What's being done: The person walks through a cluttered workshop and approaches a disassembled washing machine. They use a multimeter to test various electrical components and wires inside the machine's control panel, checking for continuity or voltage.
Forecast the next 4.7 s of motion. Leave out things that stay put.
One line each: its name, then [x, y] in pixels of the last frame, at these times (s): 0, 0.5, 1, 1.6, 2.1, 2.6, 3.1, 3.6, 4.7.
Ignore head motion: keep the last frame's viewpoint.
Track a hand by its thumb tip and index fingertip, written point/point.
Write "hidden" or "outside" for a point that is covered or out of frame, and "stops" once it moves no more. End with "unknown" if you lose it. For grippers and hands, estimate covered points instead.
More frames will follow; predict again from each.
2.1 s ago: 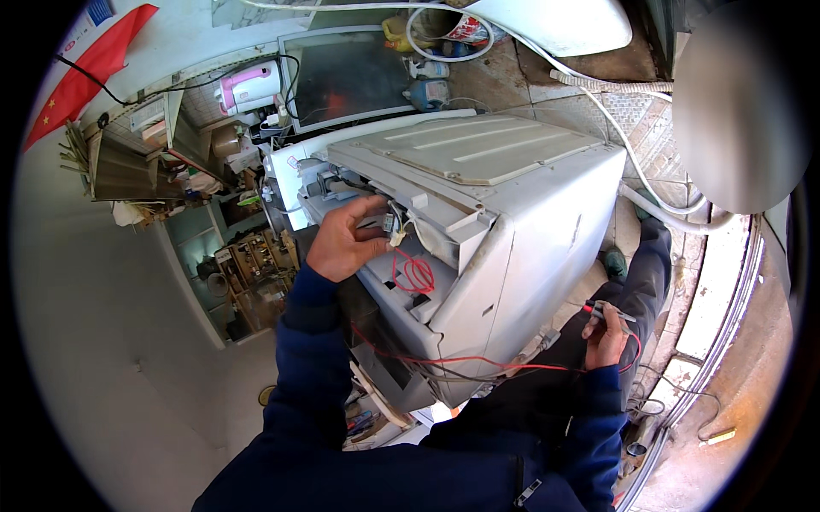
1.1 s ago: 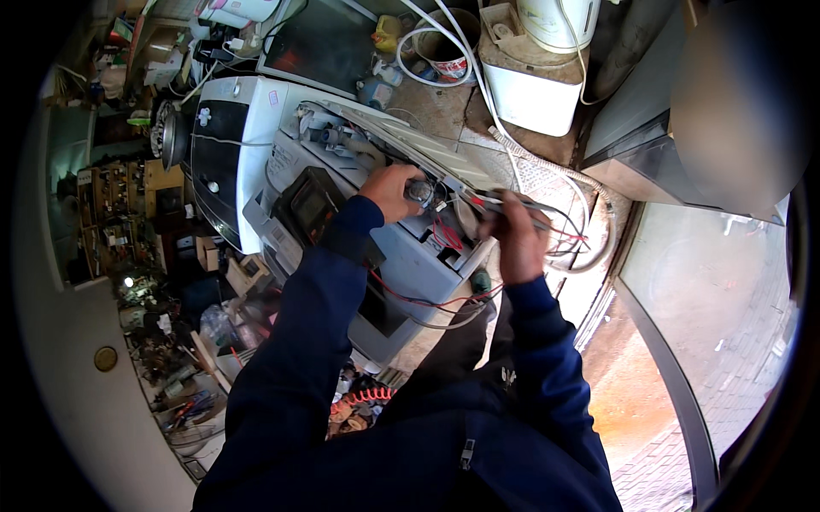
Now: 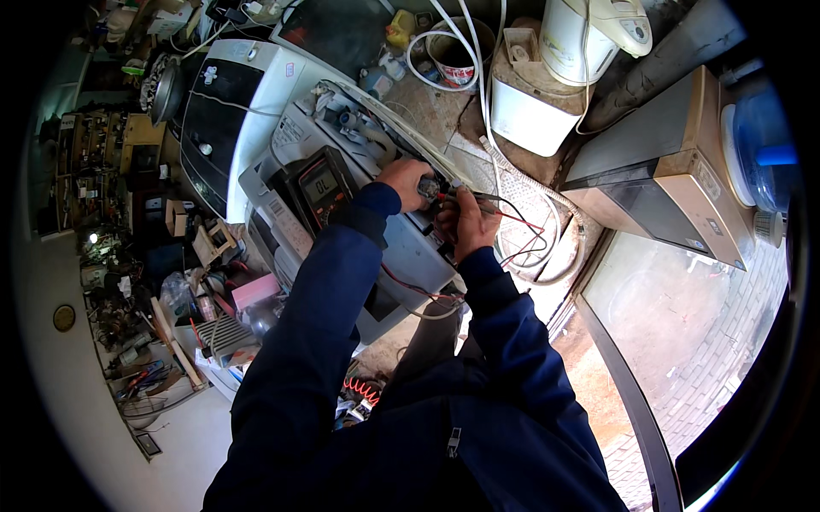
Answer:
red and black multimeter probes: [459, 197] [458, 196] [461, 197] [463, 195] [524, 213] [524, 252] [528, 250] [512, 234] [512, 199]
wire harness with white connector: hidden hidden hidden hidden hidden [452, 208] [454, 201] [454, 194] [468, 185]
left hand: [425, 203]/[427, 176] [425, 200]/[429, 175] [430, 200]/[432, 173] [433, 200]/[436, 174] [426, 195]/[429, 173] [454, 219]/[435, 208] [455, 209]/[451, 199] [455, 201]/[453, 188] [465, 191]/[468, 176]
right hand: [463, 187]/[457, 200] [460, 186]/[453, 199] [465, 187]/[456, 197] [466, 187]/[457, 195] [530, 210]/[520, 209] [529, 248]/[521, 248] [532, 247]/[522, 247] [516, 229]/[506, 233] [513, 197]/[506, 198]

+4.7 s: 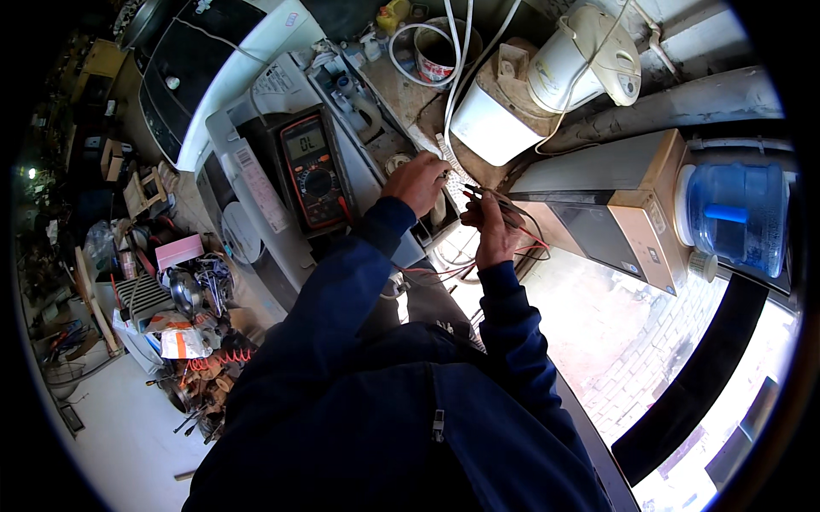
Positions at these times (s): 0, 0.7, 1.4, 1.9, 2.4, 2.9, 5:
red and black multimeter probes: [487, 196] [478, 184] [475, 183] [476, 178] [477, 177] [479, 186] [395, 299]
left hand: [441, 180]/[447, 167] [445, 181]/[449, 170] [445, 183]/[450, 172] [446, 182]/[449, 174] [448, 183]/[450, 175] [449, 185]/[451, 174] [364, 301]/[372, 303]
right hand: [489, 194]/[480, 194] [485, 176]/[476, 181] [478, 175]/[471, 181] [476, 169]/[470, 181] [478, 167]/[471, 178] [487, 177]/[479, 188] [364, 318]/[367, 308]

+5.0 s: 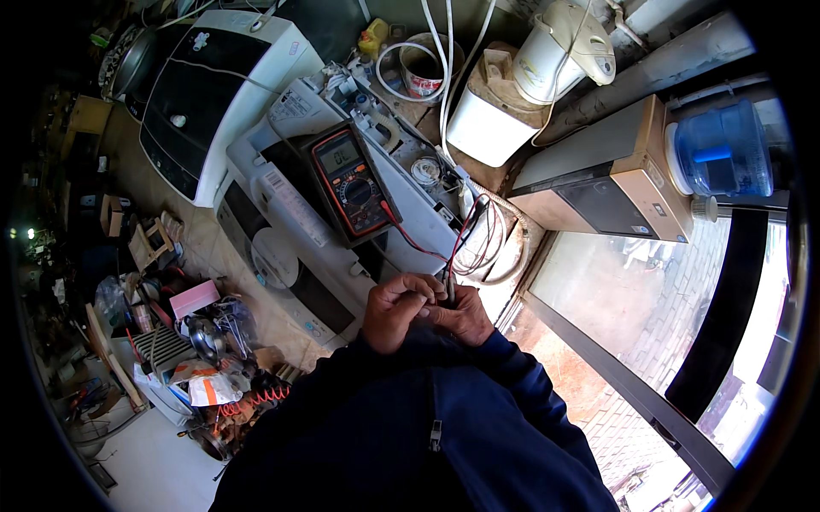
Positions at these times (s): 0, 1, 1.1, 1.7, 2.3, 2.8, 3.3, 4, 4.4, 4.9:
red and black multimeter probes: [448, 287] [480, 255] [480, 255] [477, 252] [477, 248] [485, 246] [496, 212] [471, 252] [477, 253] [461, 270]
left hand: [420, 295]/[429, 294] [412, 186]/[408, 164] [413, 186]/[409, 162] [415, 180]/[414, 158] [415, 181]/[415, 159] [413, 180]/[411, 157] [418, 180]/[414, 156] [462, 252]/[461, 242] [454, 250]/[455, 248] [416, 253]/[424, 254]
right hand: [424, 311]/[422, 303] [462, 264]/[461, 268] [461, 264]/[461, 268] [458, 262]/[459, 265] [459, 254]/[462, 262] [466, 249]/[470, 257] [479, 216]/[477, 219] [458, 256]/[455, 255] [462, 254]/[458, 258] [445, 272]/[443, 282]

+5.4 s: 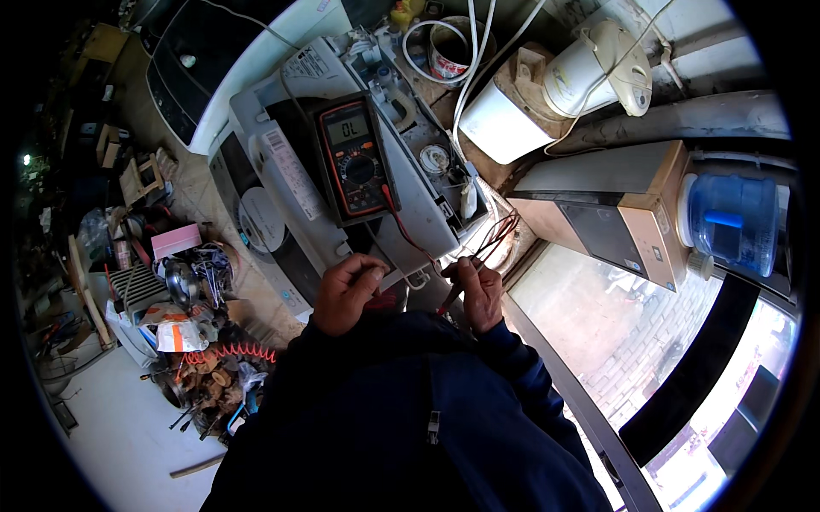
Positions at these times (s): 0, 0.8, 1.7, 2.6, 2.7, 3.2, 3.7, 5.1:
red and black multimeter probes: [455, 292] [429, 292] [422, 289] [419, 288] [419, 288] [419, 286] stops
wire harness with white connector: [470, 170] [470, 170] [475, 171] [475, 167] [475, 168] [476, 168] [477, 166] [456, 194]
left hand: [378, 269]/[386, 270] [432, 310]/[418, 311] [423, 304]/[404, 307] [420, 302]/[398, 306] [420, 302]/[398, 305] [421, 301]/[400, 304] [423, 298]/[405, 303] [418, 292]/[404, 290]
right hand: [465, 259]/[446, 274] [485, 259]/[487, 261] [472, 178]/[472, 164] [465, 176]/[467, 162] [465, 176]/[467, 162] [467, 176]/[468, 161] [469, 175]/[470, 162] [459, 204]/[462, 189]

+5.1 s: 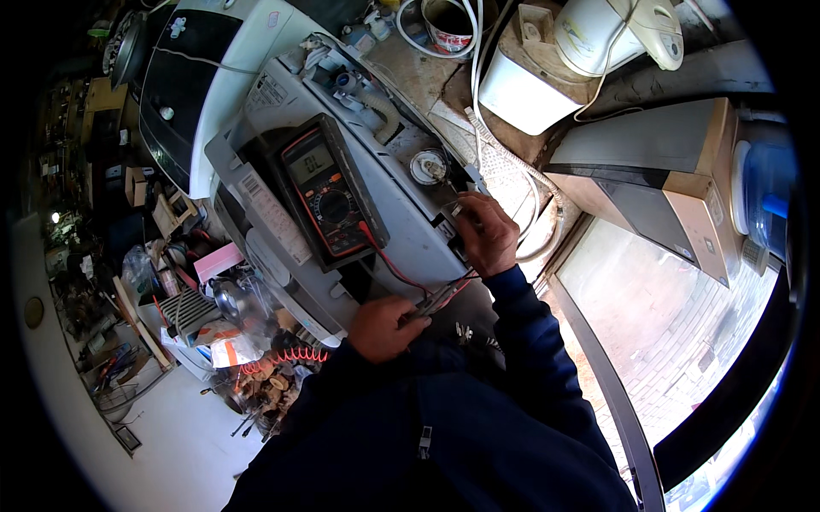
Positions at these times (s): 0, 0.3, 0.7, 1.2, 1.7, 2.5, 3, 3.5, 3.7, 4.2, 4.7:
red and black multimeter probes: [423, 310] [425, 308] [426, 308] [426, 309] [428, 307] [409, 320] [416, 316] [421, 314] [428, 310] [428, 312] [426, 317]
wire harness with white connector: [455, 210] [440, 220] [441, 214] [466, 193] [444, 211] [446, 208] [452, 202] [440, 223] [440, 222] hidden hidden
right hand: [463, 217]/[464, 200] [453, 229]/[449, 213] [453, 225]/[457, 209] [473, 202]/[481, 189] [453, 226]/[462, 207] [439, 236]/[453, 212] [445, 218]/[463, 195] [455, 198]/[461, 199] stops

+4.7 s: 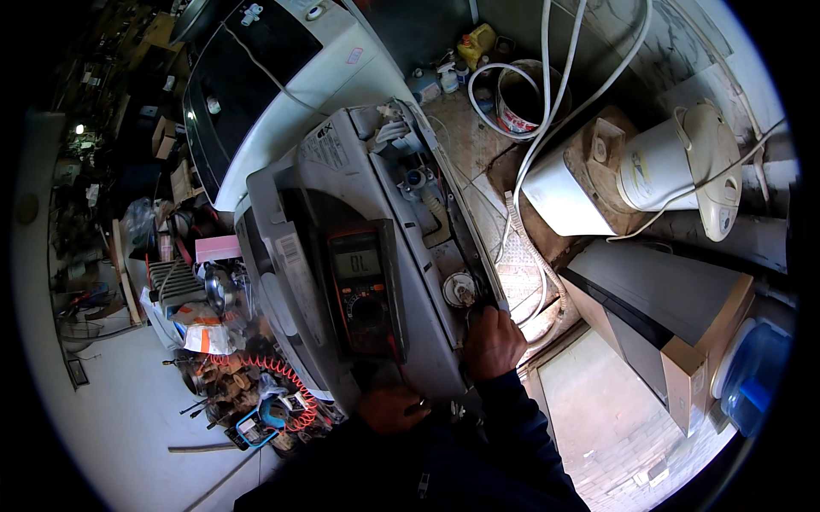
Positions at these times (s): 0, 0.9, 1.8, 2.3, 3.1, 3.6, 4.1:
right hand: [482, 316]/[485, 325] [480, 317]/[486, 317] [481, 316]/[488, 312] [480, 314]/[488, 310] [494, 332]/[506, 318] stops

